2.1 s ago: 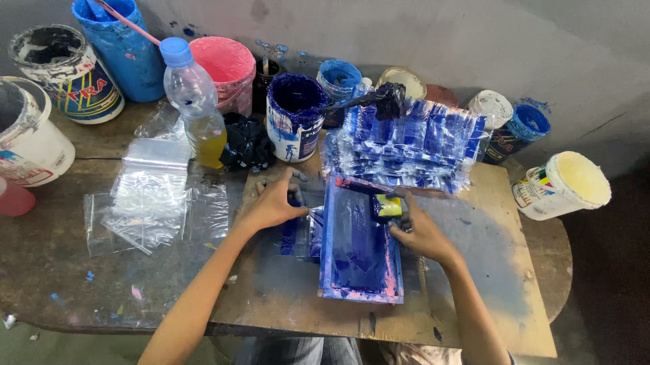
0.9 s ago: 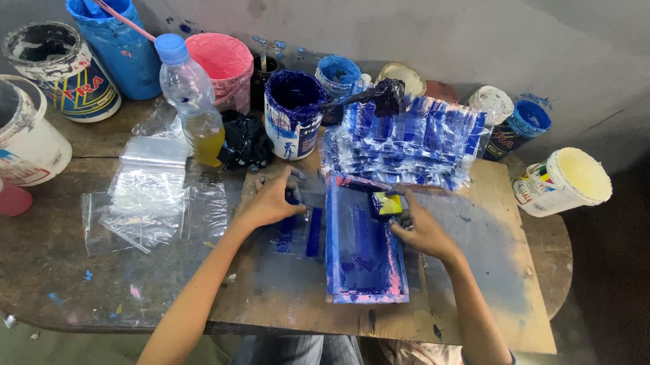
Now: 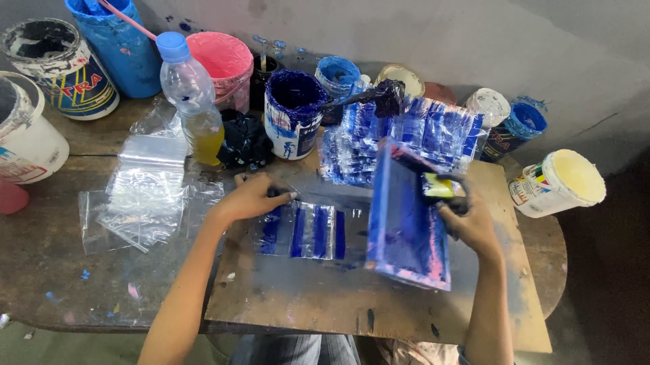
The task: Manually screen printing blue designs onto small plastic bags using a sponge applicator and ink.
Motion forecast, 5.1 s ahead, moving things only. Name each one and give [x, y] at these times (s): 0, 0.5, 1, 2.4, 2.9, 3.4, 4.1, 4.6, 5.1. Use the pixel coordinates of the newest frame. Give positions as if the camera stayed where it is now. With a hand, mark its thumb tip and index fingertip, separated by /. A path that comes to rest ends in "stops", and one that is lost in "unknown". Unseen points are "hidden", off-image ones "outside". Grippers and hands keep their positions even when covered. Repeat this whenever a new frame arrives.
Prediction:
blue ink-stained screen printing frame: [410, 215] [361, 242] [358, 238] stops
yellow sponge applicator: [441, 187] [385, 205] [381, 202] [380, 201] [378, 199] [368, 187] [354, 190] [353, 195] [351, 216]
clear plastic bag with blue stripes: [300, 230] [290, 230] [290, 240] stops
left hand: [294, 196]/[289, 201] [305, 183]/[307, 183] [316, 193]/[320, 179] [320, 204]/[318, 178] [328, 222]/[325, 189] stops
right hand: [438, 206]/[446, 175] [385, 226]/[390, 190] [383, 223]/[388, 194] [385, 209]/[392, 188] [378, 204]/[384, 181] [377, 187]/[375, 179] [363, 193]/[364, 189] [364, 197]/[360, 196] [368, 224]/[359, 219]

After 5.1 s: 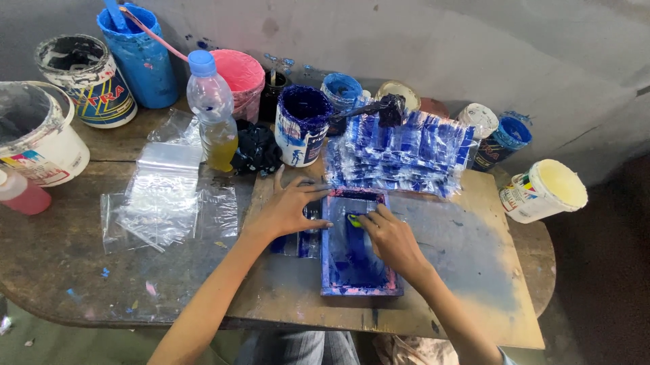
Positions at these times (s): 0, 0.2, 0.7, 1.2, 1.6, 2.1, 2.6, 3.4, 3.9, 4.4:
yellow sponge applicator: [354, 220] [355, 229] [356, 242] [356, 253] [358, 260] [370, 245] [352, 246] [352, 249] [366, 252] [378, 251]
right hand: [370, 227]/[362, 223] [372, 235]/[362, 233] [374, 250]/[363, 246] [374, 261]/[364, 249] [373, 273]/[365, 257] [385, 241]/[376, 243] [362, 244]/[355, 246] [366, 249]/[359, 252] [382, 252]/[372, 256] [393, 252]/[382, 257]

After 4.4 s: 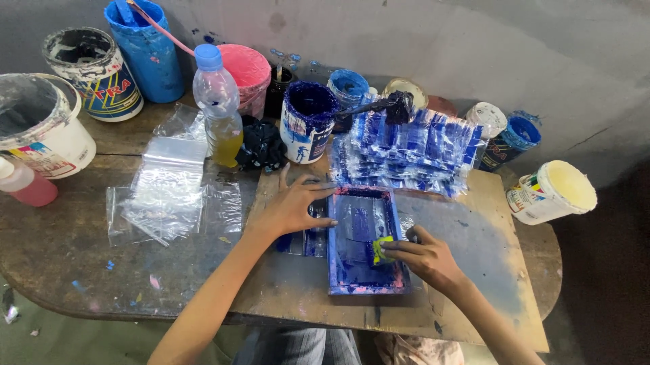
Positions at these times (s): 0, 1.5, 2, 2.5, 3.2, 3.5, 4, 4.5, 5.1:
yellow sponge applicator: [382, 250] [380, 239] [365, 208] [363, 225] [368, 261] [394, 202] stops
left hand: [336, 222]/[334, 192] [334, 223]/[332, 195] [335, 224]/[332, 193] [336, 223]/[333, 193] [336, 222]/[335, 193] [321, 190]/[321, 176] [313, 192]/[295, 191] [320, 191]/[312, 195] [321, 192]/[309, 201]
right hand: [397, 252]/[386, 257] [399, 240]/[384, 242] [381, 208]/[374, 209] [377, 229]/[368, 228] [385, 262]/[377, 258] [405, 202]/[398, 199] [404, 203]/[392, 202] [405, 203]/[391, 198] [414, 203]/[399, 194]

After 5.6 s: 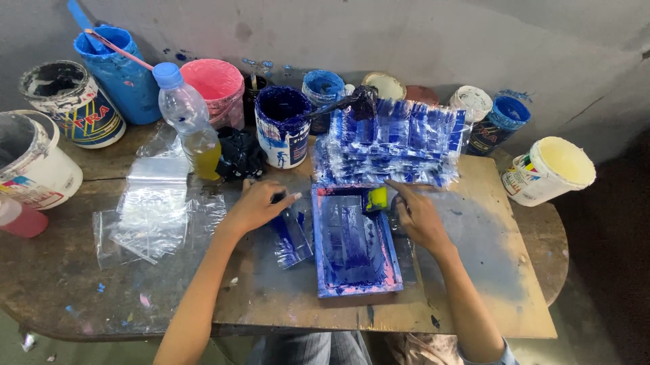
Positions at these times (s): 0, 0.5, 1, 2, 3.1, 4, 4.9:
blue ink-stained screen printing frame: [355, 239] [355, 241] [355, 241] [356, 239] [358, 236] [360, 236] [394, 214]
yellow sponge applicator: [376, 199] [376, 201] [376, 201] [377, 200] [379, 199] [380, 199] [406, 183]
clear plastic bag with blue stripes: [290, 236] [290, 235] [288, 236] [287, 238] [289, 237] [290, 237] [307, 235]
left hand: [299, 192]/[287, 200] [296, 209]/[289, 195] [295, 214]/[293, 194] [289, 217]/[282, 191] [293, 218]/[276, 178] [291, 220]/[278, 181] [287, 216]/[285, 192]
right hand: [401, 202]/[385, 185] [384, 219]/[379, 188] [383, 223]/[380, 191] [384, 225]/[378, 192] [382, 223]/[382, 189] [385, 223]/[385, 189] [412, 207]/[408, 173]

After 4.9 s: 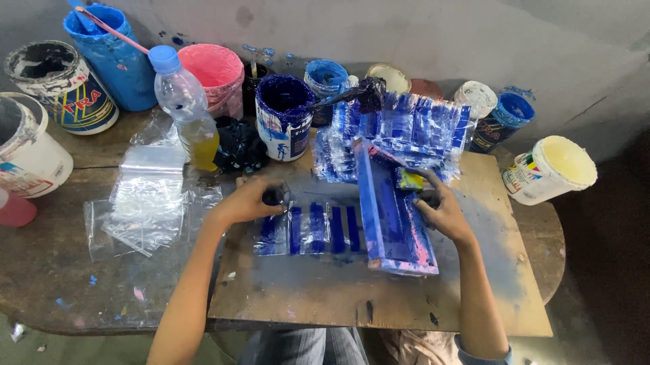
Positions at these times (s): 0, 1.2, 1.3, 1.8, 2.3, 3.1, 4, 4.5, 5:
blue ink-stained screen printing frame: [396, 210] [391, 214] [390, 214] [390, 215] [391, 215] [388, 217] [393, 215] [400, 207] [427, 200]
yellow sponge applicator: [409, 179] [405, 183] [404, 183] [404, 183] [404, 184] [403, 186] [408, 185] [418, 178] [438, 175]
crumpled black rag: [240, 145] [242, 147] [242, 147] [241, 143] [244, 146] [244, 153] [248, 157] [243, 152] [243, 152]
left hand: [286, 210]/[285, 185] [243, 165]/[248, 150] [247, 161]/[244, 141] [251, 164]/[253, 156] [243, 172]/[255, 159] [252, 154]/[242, 149] [217, 151]/[248, 159] unknown
right hand: [414, 203]/[412, 169] [410, 204]/[410, 171] [409, 205]/[409, 171] [409, 204]/[410, 170] [410, 205]/[409, 173] [408, 207]/[407, 177] [410, 205]/[407, 173] [423, 201]/[419, 170] [442, 194]/[446, 164]

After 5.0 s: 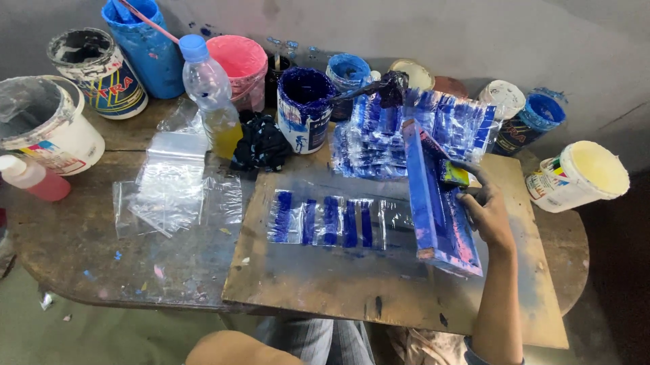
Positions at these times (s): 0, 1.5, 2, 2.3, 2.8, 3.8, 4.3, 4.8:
blue ink-stained screen printing frame: [442, 200] [393, 230] stops
yellow sponge applicator: [455, 174] [417, 192] [413, 193] [413, 195] [412, 195] [412, 196] [412, 196] [411, 188]
left hand: outside [343, 188]/[353, 175] [342, 192]/[351, 180] [343, 194]/[350, 183] [344, 195]/[351, 185] [347, 191]/[352, 175] [372, 226]/[366, 182] [374, 235]/[369, 177]
right hand: [458, 194]/[463, 163] [418, 213]/[419, 181] [411, 213]/[419, 181] [409, 213]/[419, 181] [410, 216]/[419, 182] [417, 199]/[429, 176] [414, 193]/[432, 176] [418, 189]/[426, 171]

